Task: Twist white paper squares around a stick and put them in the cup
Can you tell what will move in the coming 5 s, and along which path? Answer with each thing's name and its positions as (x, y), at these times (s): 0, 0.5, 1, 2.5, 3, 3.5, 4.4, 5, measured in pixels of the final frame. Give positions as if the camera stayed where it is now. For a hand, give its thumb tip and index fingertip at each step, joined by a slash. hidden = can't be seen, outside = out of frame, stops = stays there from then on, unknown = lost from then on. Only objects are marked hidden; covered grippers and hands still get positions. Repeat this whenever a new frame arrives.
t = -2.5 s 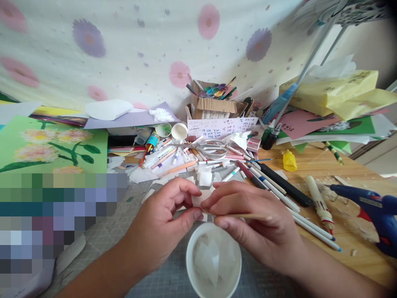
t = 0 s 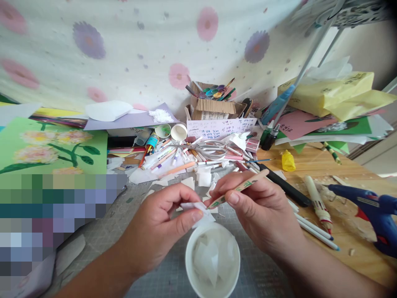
flat wooden stick: (239, 189) (240, 192) (240, 194) (248, 169) (239, 185) (240, 196) (241, 202) (242, 204)
white paper square: (200, 213) (200, 219) (200, 219) (206, 225) (199, 211) (193, 217) (193, 219) (193, 220)
left hand: (202, 210)/(200, 213) (204, 210)/(200, 219) (203, 211)/(198, 221) (195, 231)/(208, 256) (204, 211)/(203, 202) (199, 202)/(197, 214) (199, 207)/(194, 217) (201, 208)/(195, 217)
right hand: (227, 196)/(224, 195) (229, 200)/(227, 196) (229, 205)/(227, 201) (236, 168)/(237, 171) (229, 188)/(227, 190) (227, 205)/(223, 201) (224, 213)/(217, 207) (225, 214)/(216, 212)

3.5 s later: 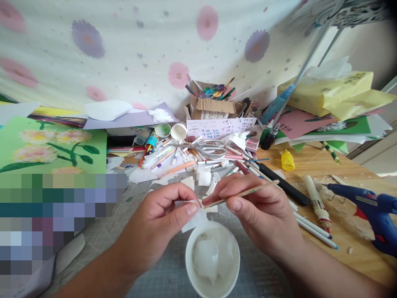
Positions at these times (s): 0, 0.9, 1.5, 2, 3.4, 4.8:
flat wooden stick: (241, 195) (242, 201) (243, 202) (243, 202) (242, 204) (243, 206)
left hand: (199, 201)/(197, 213) (200, 206)/(194, 216) (201, 207)/(196, 216) (200, 207)/(195, 217) stops
right hand: (228, 203)/(223, 200) (224, 212)/(217, 206) (226, 212)/(216, 210) (226, 213)/(217, 210) (223, 215)/(214, 212) (225, 215)/(216, 215)

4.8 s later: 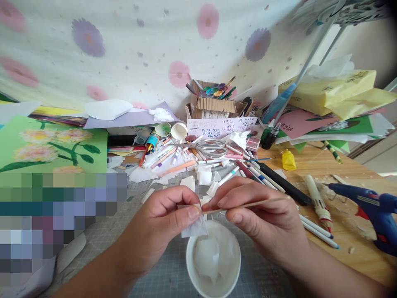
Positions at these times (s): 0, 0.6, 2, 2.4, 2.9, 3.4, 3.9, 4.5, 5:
flat wooden stick: (244, 205) (247, 205) (243, 188) (267, 162) (237, 213) (228, 195) (231, 191) (225, 194) (215, 193)
white paper square: (194, 222) (195, 217) (200, 201) (205, 211) (159, 233) (160, 236) (162, 235) (204, 247) (206, 241)
thin white paper square: hidden hidden hidden (217, 179) (211, 257) stops
left hand: (202, 206)/(195, 219) (204, 208)/(195, 213) (197, 202)/(191, 216) (192, 208)/(184, 223) (179, 193)/(177, 206) (158, 237)/(163, 236) (155, 235)/(174, 242) (201, 232)/(191, 236) (186, 182)/(187, 186)
right hand: (226, 215)/(217, 215) (226, 215)/(216, 216) (227, 195)/(222, 197) (255, 161)/(255, 164) (225, 234)/(227, 240) (219, 201)/(216, 204) (221, 200)/(216, 204) (209, 199)/(212, 204) (205, 201)/(208, 210)

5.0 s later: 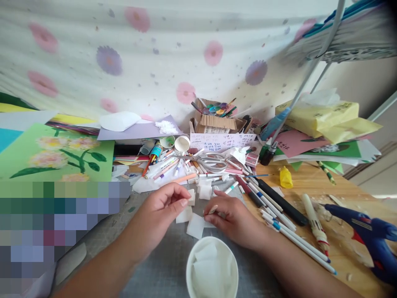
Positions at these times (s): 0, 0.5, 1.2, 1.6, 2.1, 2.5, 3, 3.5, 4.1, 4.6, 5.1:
flat wooden stick: (215, 209) (218, 200) (222, 201) (228, 197) (230, 197) (232, 194) (227, 195) (226, 200) (217, 201) stops
white paper square: (196, 226) (198, 226) (200, 204) (200, 201) (203, 201) (204, 205) (194, 200) (194, 206) (194, 212) (196, 201) (189, 202)
left hand: (189, 197)/(190, 201) (192, 232)/(200, 228) (199, 201)/(190, 207) (199, 202)/(194, 206) (201, 204)/(199, 204) (210, 211)/(207, 208) (192, 194)/(190, 207) (190, 193)/(189, 207) (193, 193)/(189, 207) (201, 202)/(193, 196) (199, 198)/(191, 205)
right hand: (205, 216)/(208, 225) (208, 203)/(210, 211) (216, 203)/(213, 208) (221, 200)/(219, 201) (223, 199)/(221, 201) (224, 195)/(222, 200) (216, 196)/(216, 203) (216, 200)/(216, 205) (208, 205)/(210, 213) (213, 202)/(209, 207) (210, 202)/(213, 207)

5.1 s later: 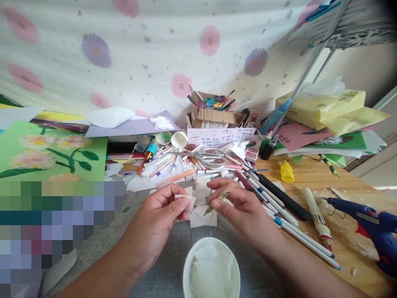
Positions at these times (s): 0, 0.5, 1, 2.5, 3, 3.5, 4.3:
flat wooden stick: (218, 201) (236, 202) (234, 210) (235, 212) (234, 212) (235, 216) (236, 217)
white paper square: (185, 202) (187, 209) (189, 212) stops
left hand: (196, 197)/(188, 205) (202, 207)/(196, 211) (202, 205)/(197, 211) stops
right hand: (209, 201)/(212, 205) (229, 210)/(226, 202) (225, 216)/(220, 209) (222, 217)/(215, 212) (222, 219)/(215, 214) (222, 221)/(213, 218) (222, 222)/(213, 219)

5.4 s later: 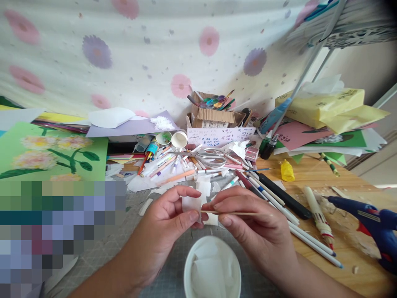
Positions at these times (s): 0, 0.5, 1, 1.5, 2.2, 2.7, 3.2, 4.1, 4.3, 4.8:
flat wooden stick: (236, 213) (236, 211) (234, 211) (234, 205) (245, 242) (214, 209) (226, 202) (233, 195) (234, 199) (233, 211)
white paper square: (192, 207) (195, 206) (198, 210) (199, 206) (194, 207) (194, 211) (198, 208) (197, 205) (197, 214) (194, 206)
thin white paper square: hidden hidden hidden hidden (211, 264) (204, 270) stops
left hand: (202, 208)/(199, 197) (200, 206)/(197, 196) (196, 205)/(190, 218) (195, 203)/(192, 215) (189, 210)/(187, 223) (192, 205)/(196, 220) (201, 214)/(204, 201) (192, 205)/(196, 191) (199, 203)/(201, 207) (202, 203)/(201, 215)
right hand: (219, 214)/(213, 216) (217, 212)/(212, 215) (215, 214)/(210, 216) (218, 211)/(216, 210) (240, 260)/(237, 268) (207, 216)/(207, 225) (221, 206)/(216, 209) (226, 198)/(224, 199) (225, 204)/(221, 204) (216, 215)/(210, 218)

